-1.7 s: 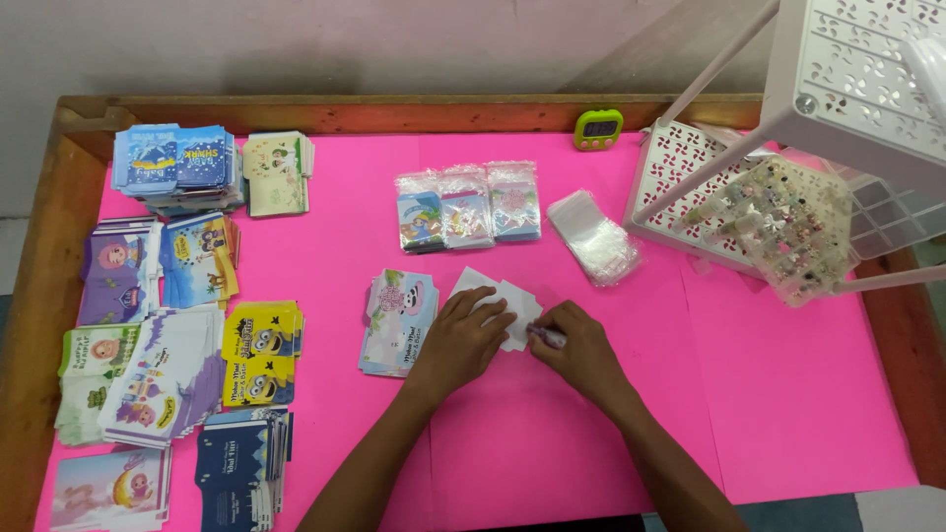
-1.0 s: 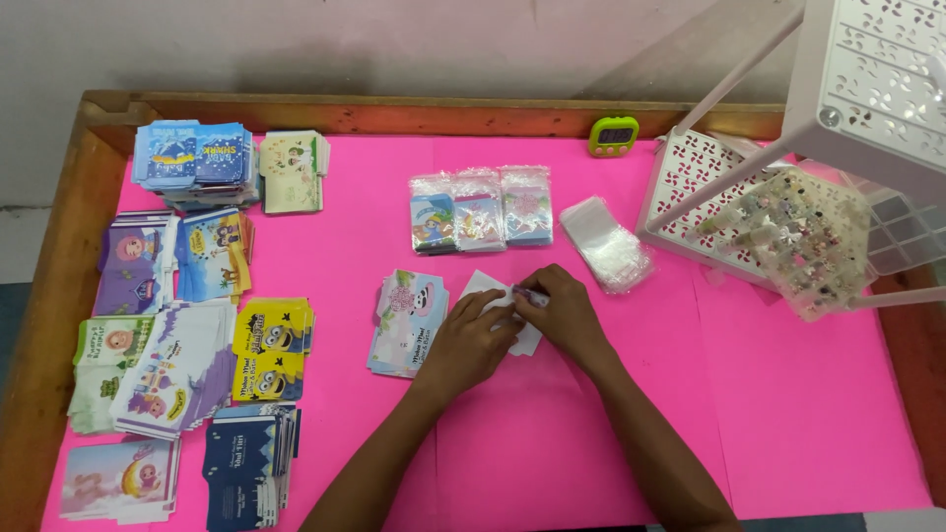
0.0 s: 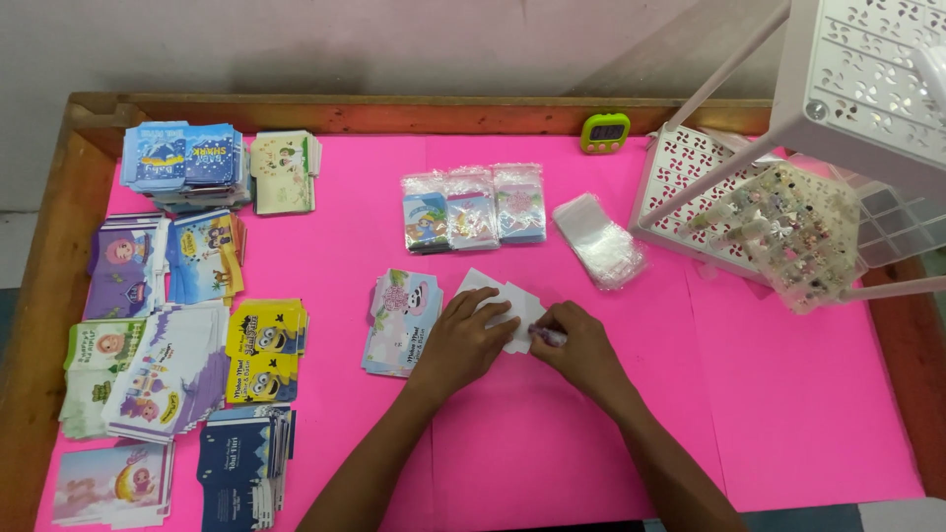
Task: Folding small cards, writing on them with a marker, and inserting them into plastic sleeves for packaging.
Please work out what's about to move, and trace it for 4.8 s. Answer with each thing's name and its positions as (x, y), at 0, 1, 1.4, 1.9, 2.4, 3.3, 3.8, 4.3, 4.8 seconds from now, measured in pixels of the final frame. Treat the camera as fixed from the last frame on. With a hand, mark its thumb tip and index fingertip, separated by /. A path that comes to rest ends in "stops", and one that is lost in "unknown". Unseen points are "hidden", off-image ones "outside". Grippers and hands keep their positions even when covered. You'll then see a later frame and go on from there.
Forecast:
small purple glue stick: (548, 335) (552, 318) (557, 329) (532, 297) (534, 302) (551, 314) (530, 294) (546, 345) (552, 332)
right hand: (529, 339)/(539, 330) (533, 322)/(544, 311) (538, 335)/(549, 323) (513, 298)/(522, 287) (516, 305)/(523, 295) (530, 318)/(541, 306) (512, 296)/(519, 286) (527, 350)/(532, 336) (535, 334)/(542, 322)

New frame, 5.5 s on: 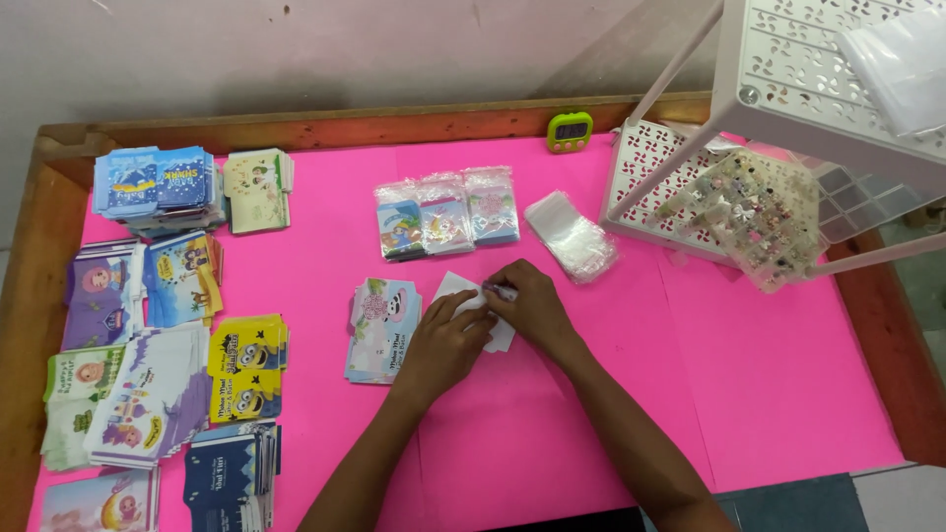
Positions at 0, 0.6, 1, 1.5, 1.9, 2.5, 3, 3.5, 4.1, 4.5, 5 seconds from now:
white folding card with pastel print: (473, 312) (479, 312) (478, 310) (497, 315) stops
small purple glue stick: (503, 293) (528, 340) (536, 351) (645, 261) (644, 262) (634, 263) stops
left hand: (487, 335)/(492, 323) (489, 332)/(495, 319) (493, 327)/(484, 306) (497, 336)/(513, 315) (513, 363)/(511, 325) (509, 354)/(511, 327) (506, 344)/(508, 330) (499, 344)/(508, 330) (494, 349)/(503, 344) stops
right hand: (484, 293)/(491, 282) (515, 348)/(517, 333) (522, 363)/(522, 348) (634, 266)/(655, 247) (630, 266)/(651, 249) (576, 295)/(589, 280) (529, 341)/(527, 336) (524, 339)/(528, 333) (523, 339)/(530, 332) (523, 340)/(531, 333) (519, 342)/(530, 322)

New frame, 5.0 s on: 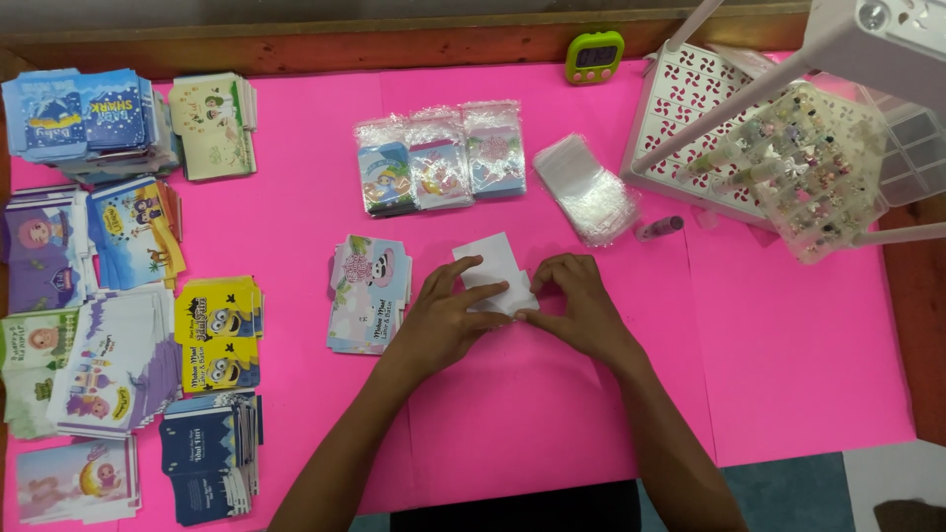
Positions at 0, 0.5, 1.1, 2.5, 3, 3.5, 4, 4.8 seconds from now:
white folding card with pastel print: (494, 279) (491, 281) (488, 285) (487, 285) (487, 284) (488, 284) (492, 308) (496, 309)
left hand: (496, 326)/(505, 322) (484, 327)/(499, 322) (470, 330)/(497, 321) (471, 331)/(498, 320) (471, 329)/(506, 300) (472, 329)/(501, 295) (498, 323)/(498, 304) (505, 296)/(507, 283)
right hand: (520, 316)/(534, 293) (532, 316)/(539, 295) (498, 339)/(512, 358) (539, 314)/(550, 336) (508, 327)/(523, 345) (499, 328)/(515, 345) (524, 309)/(534, 273) (540, 288)/(531, 271)

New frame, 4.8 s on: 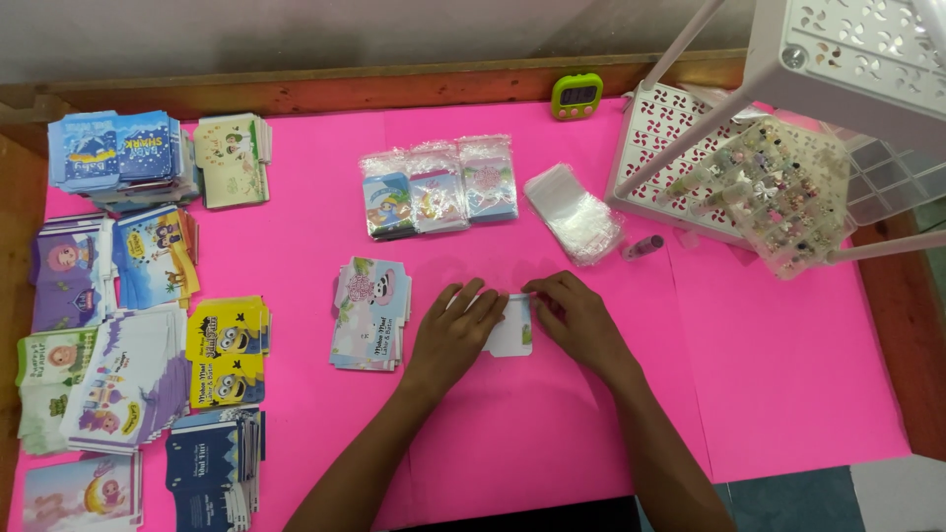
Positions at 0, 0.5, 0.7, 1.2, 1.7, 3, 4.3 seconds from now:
white folding card with pastel print: (492, 324) (491, 323) (491, 325) (489, 327) (488, 326) (488, 326) (513, 261)
right hand: (533, 304)/(525, 288) (537, 309)/(517, 294) (540, 311)/(518, 298) (545, 299)/(533, 278) (496, 297)/(511, 310) (536, 299)/(550, 309) (500, 302)/(505, 308)

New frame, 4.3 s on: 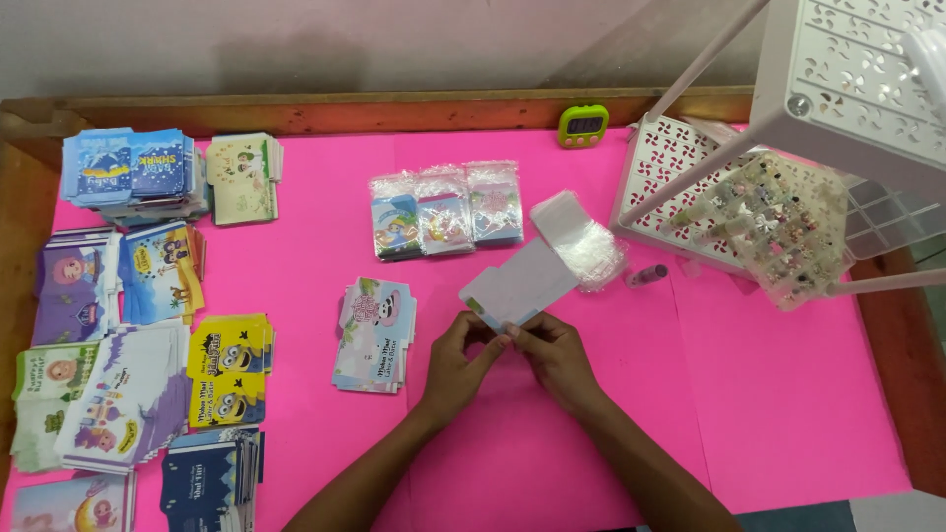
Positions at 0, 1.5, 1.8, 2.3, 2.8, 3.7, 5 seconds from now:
white folding card with pastel print: (517, 287) (516, 289) (499, 300) (495, 302) (498, 311) (521, 307) (517, 305)
right hand: (503, 327)/(508, 333) (551, 295)/(551, 268) (541, 317)/(521, 291) (532, 325)/(501, 305) (528, 335)/(520, 286) (518, 314)/(525, 305) (522, 327)/(527, 308)

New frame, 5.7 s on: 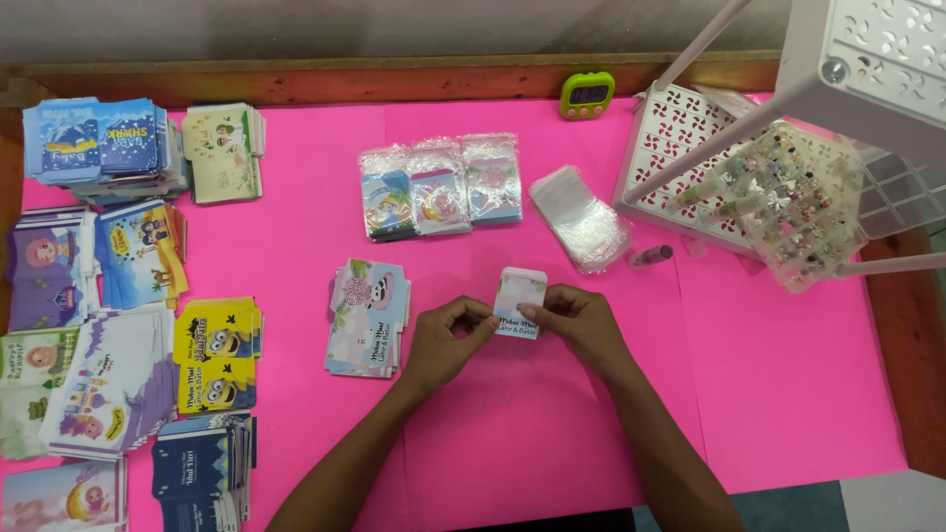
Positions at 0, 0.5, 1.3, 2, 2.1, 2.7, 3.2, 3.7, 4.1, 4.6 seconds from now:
white folding card with pastel print: (519, 303) (521, 310) (523, 316) (522, 316) (520, 313) (513, 298) (517, 317) (511, 312) (511, 312) (501, 351)
right hand: (522, 314)/(526, 308) (522, 309)/(528, 312) (532, 302)/(539, 310) (530, 297)/(537, 314) (531, 291)/(531, 300) (517, 307)/(518, 313) (531, 298)/(515, 301) (527, 300)/(508, 305) (526, 301)/(509, 307) (507, 324)/(499, 336)

